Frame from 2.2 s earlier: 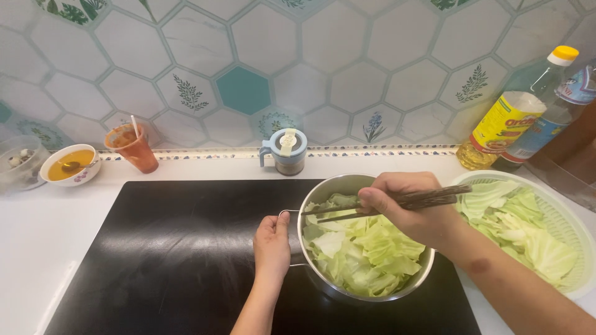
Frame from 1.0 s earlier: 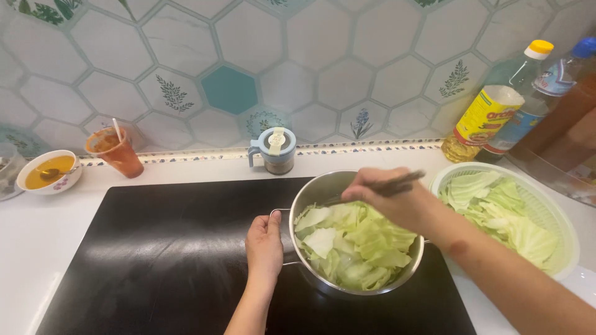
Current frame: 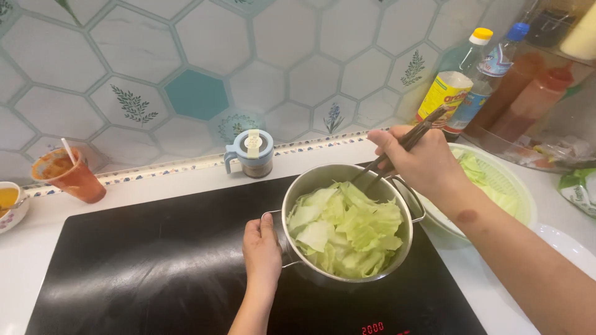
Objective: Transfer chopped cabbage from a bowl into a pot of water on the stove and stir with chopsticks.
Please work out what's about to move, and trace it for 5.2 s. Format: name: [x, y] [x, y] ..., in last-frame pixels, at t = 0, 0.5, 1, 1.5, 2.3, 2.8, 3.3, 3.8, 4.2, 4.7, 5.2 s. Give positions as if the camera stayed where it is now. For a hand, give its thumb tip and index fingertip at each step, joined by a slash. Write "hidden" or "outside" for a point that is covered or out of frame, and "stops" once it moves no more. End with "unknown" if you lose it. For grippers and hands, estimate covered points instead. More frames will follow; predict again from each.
pair of dark wooden chopsticks: [399, 149] [370, 171] [375, 194] [386, 166] [388, 183] [413, 152] [420, 198] [405, 205] [415, 174] [391, 191] [377, 224]
left hand: [267, 217]/[273, 229] [271, 217]/[276, 231] [270, 217]/[276, 230] [271, 217]/[276, 231] [271, 217]/[276, 231] [272, 218]/[277, 231] [272, 219]/[276, 231] [276, 215]/[281, 222] [280, 218]/[284, 225] stops
right hand: [377, 136]/[378, 152] [340, 169]/[347, 182] [352, 188]/[365, 201] [367, 155]/[382, 162] [367, 168]/[377, 178] [393, 133]/[395, 154] [399, 194]/[401, 201] [394, 215]/[400, 210] [402, 178]/[412, 178] [380, 203]/[383, 200] [367, 239]/[370, 235]

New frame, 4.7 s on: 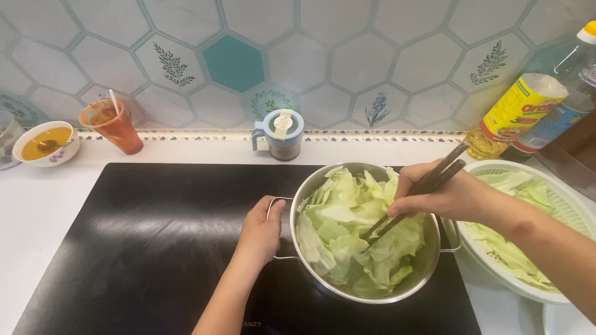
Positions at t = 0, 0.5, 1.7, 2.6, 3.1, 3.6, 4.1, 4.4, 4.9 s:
pair of dark wooden chopsticks: [412, 199] [383, 234] [358, 224] [354, 263] [370, 242] [416, 184] [390, 210] [382, 209] [429, 189]
right hand: [394, 211]/[400, 208] [365, 249]/[371, 245] [344, 233]/[348, 227] [341, 272]/[352, 264] [344, 245]/[350, 239] [398, 178]/[406, 185] [373, 208]/[379, 207] [362, 212]/[373, 208] [411, 176]/[410, 183]

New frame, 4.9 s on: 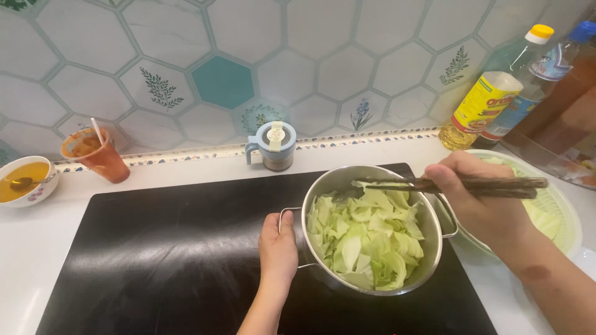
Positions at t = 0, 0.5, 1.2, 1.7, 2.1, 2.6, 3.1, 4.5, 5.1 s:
pair of dark wooden chopsticks: [445, 186] [406, 199] [456, 166] [402, 207] [424, 199] [461, 162] [436, 212] [433, 184] [429, 211]
right hand: [427, 176]/[425, 183] [385, 193]/[402, 199] [439, 145]/[436, 164] [379, 195]/[388, 206] [404, 175]/[413, 194] [447, 136]/[448, 157] [410, 210]/[415, 210] [431, 182]/[432, 183] [415, 215]/[420, 214]

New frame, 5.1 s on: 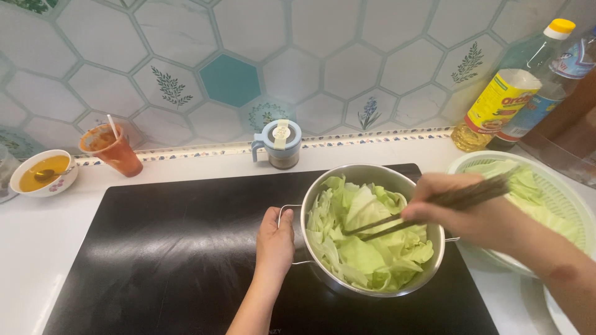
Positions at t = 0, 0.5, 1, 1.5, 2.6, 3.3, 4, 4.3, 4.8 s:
pair of dark wooden chopsticks: [424, 210] [412, 243] [450, 195] [447, 186] [389, 199] [415, 176] [400, 185] [379, 205] [381, 212]
right hand: [409, 213]/[415, 213] [394, 247]/[412, 242] [448, 182]/[447, 195] [433, 182]/[434, 189] [379, 200]/[377, 201] [403, 164]/[402, 171] [386, 174]/[401, 185] [360, 203]/[381, 204] [366, 207]/[378, 210]

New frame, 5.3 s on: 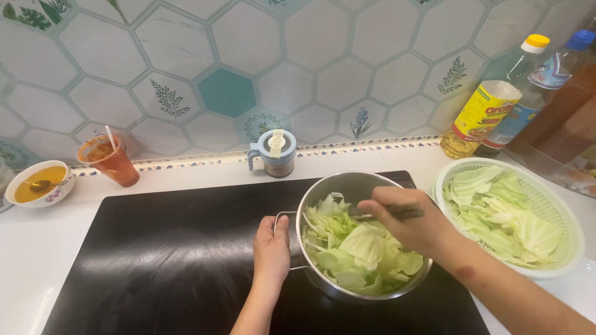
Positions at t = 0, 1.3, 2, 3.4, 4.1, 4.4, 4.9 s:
pair of dark wooden chopsticks: [382, 213] [416, 204] [431, 203] [412, 222] [391, 222] [365, 220] [391, 193]
right hand: [363, 210]/[382, 212] [391, 177]/[401, 206] [413, 205]/[425, 205] [394, 214]/[403, 223] [370, 216]/[376, 227] [355, 217]/[363, 222] [377, 194]/[381, 194]

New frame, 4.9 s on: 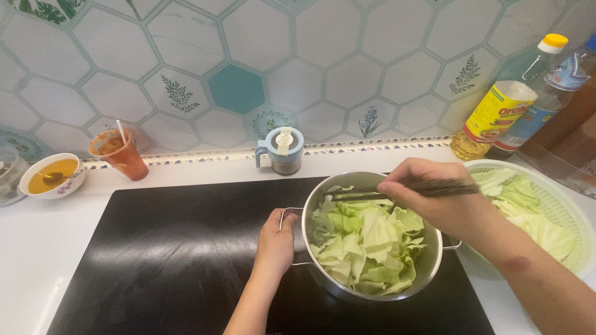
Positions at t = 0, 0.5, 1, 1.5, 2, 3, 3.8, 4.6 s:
pair of dark wooden chopsticks: [399, 192] [402, 202] [397, 210] [394, 212] [395, 236] [436, 215] [418, 236] [452, 203]
right hand: [384, 193]/[388, 193] [394, 201]/[393, 203] [389, 202]/[393, 206] [385, 211]/[396, 212] [372, 223]/[383, 229] [429, 203]/[433, 211] [393, 240]/[406, 238] [431, 180]/[449, 198]

